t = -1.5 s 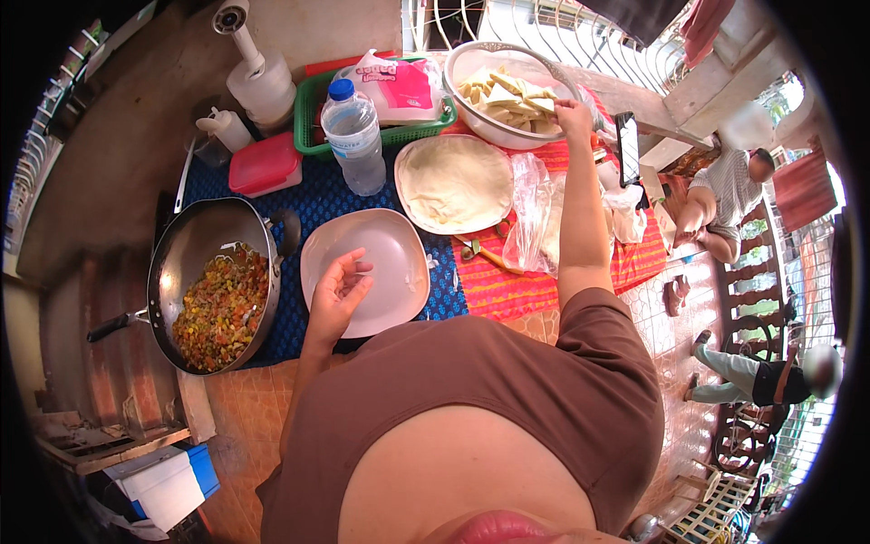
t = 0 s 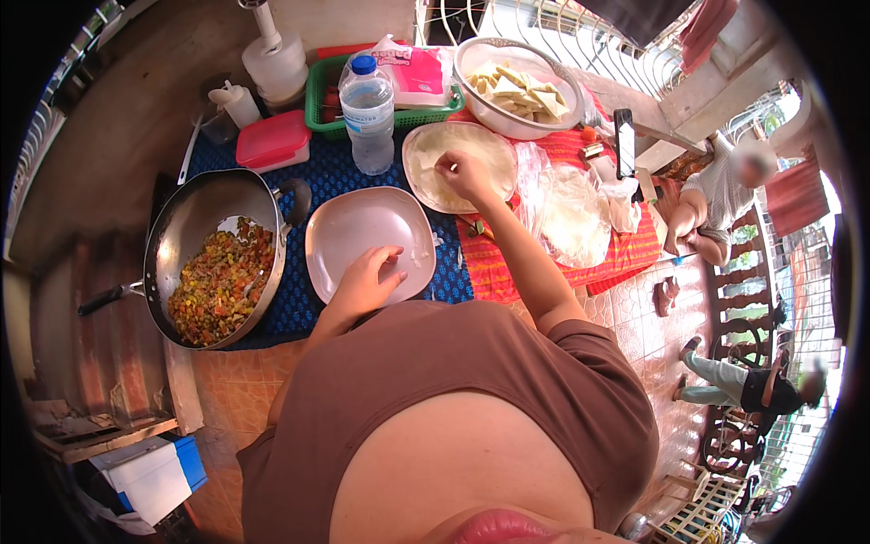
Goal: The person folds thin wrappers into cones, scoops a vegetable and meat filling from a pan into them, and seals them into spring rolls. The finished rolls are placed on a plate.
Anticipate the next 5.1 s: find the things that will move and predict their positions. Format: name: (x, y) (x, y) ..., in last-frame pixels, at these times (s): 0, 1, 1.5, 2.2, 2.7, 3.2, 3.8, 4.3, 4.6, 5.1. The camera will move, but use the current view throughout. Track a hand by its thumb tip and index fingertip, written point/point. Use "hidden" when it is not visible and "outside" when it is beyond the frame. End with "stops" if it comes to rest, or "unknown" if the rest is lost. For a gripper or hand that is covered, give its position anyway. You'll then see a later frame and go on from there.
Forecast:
thin white spring roll wrapper: (459, 163) (405, 245) (379, 252) (373, 257) (368, 245) (369, 243) (363, 244) stops
left hand: (401, 275)/(400, 251) (375, 251)/(351, 208) (346, 261)/(326, 205) (329, 277)/(334, 259) (343, 274)/(339, 271) (345, 260)/(338, 259) (345, 260)/(340, 256) (346, 255)/(335, 234) (354, 263)/(342, 237) (414, 294)/(406, 258)
right hand: (439, 168)/(440, 166) (460, 193)/(438, 187) (425, 228)/(420, 199) (428, 279)/(427, 275) (416, 235)/(414, 230) (418, 250)/(410, 234) (395, 261)/(377, 253) (411, 271)/(378, 262) (405, 264)/(379, 247) (392, 221)/(393, 206)

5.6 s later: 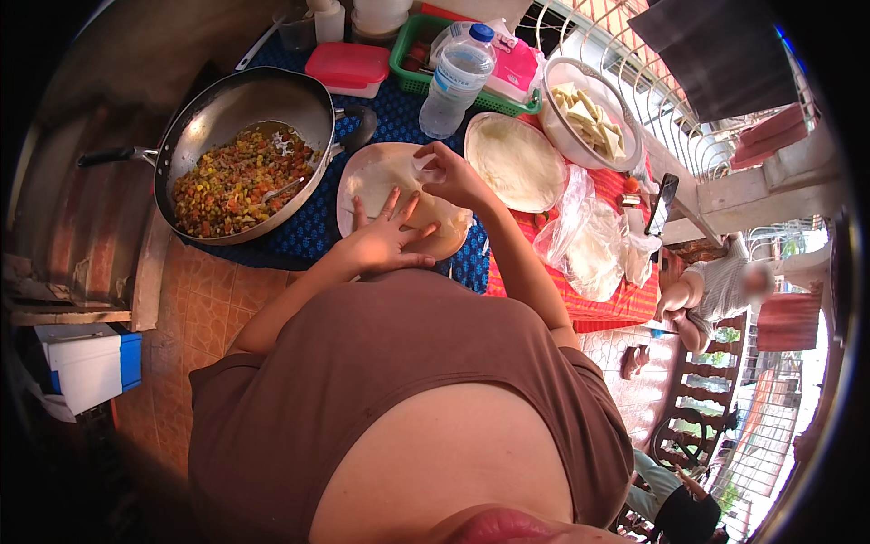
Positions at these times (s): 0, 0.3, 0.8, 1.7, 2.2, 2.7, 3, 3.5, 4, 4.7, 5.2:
thin white spring roll wrapper: (404, 193) (397, 197) (395, 203) (408, 208) (414, 209) (416, 208) (416, 207) (421, 211) (427, 216) (474, 192) (479, 187)
left hand: (431, 266)/(431, 228) (425, 254)/(425, 227) (371, 216)/(374, 195) (386, 223)/(410, 192) (387, 217)/(410, 191) (397, 223)/(421, 201) (402, 216)/(427, 201) (431, 210)/(436, 192) (424, 214)/(423, 198) (458, 170)/(466, 166) (448, 181)/(471, 168)
right hand: (429, 186)/(420, 157) (428, 209)/(410, 180) (424, 216)/(407, 195) (432, 220)/(421, 192) (456, 214)/(449, 201) (471, 202)/(463, 193) (448, 217)/(446, 209) (446, 211)/(452, 192) (457, 207)/(459, 200) (502, 206)/(449, 197) (471, 191)/(467, 181)

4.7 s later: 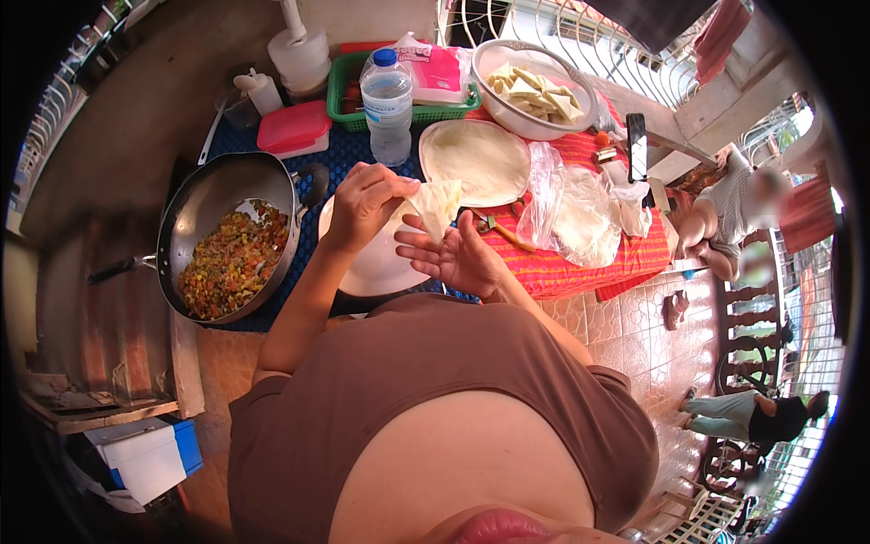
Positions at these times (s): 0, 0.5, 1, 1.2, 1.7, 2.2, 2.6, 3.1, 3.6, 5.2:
thin white spring roll wrapper: (432, 207) (435, 201) (437, 201) (434, 203) (418, 200) (417, 202) (418, 200) (416, 198) (415, 196) (246, 303)
left hand: (410, 192)/(413, 187) (406, 205)/(422, 186) (403, 202)/(422, 185) (399, 198)/(419, 181) (384, 186)/(407, 170) (383, 191)/(408, 168) (383, 190)/(412, 168) (380, 180)/(410, 170) (367, 177)/(393, 166) (198, 282)/(211, 256)
right hand: (463, 210)/(415, 218) (426, 208)/(422, 200) (425, 211)/(423, 197) (429, 209)/(423, 197) (431, 219)/(411, 220) (428, 210)/(417, 196) (432, 207)/(419, 197) (427, 219)/(417, 203) (413, 219)/(421, 195) (232, 279)/(226, 223)

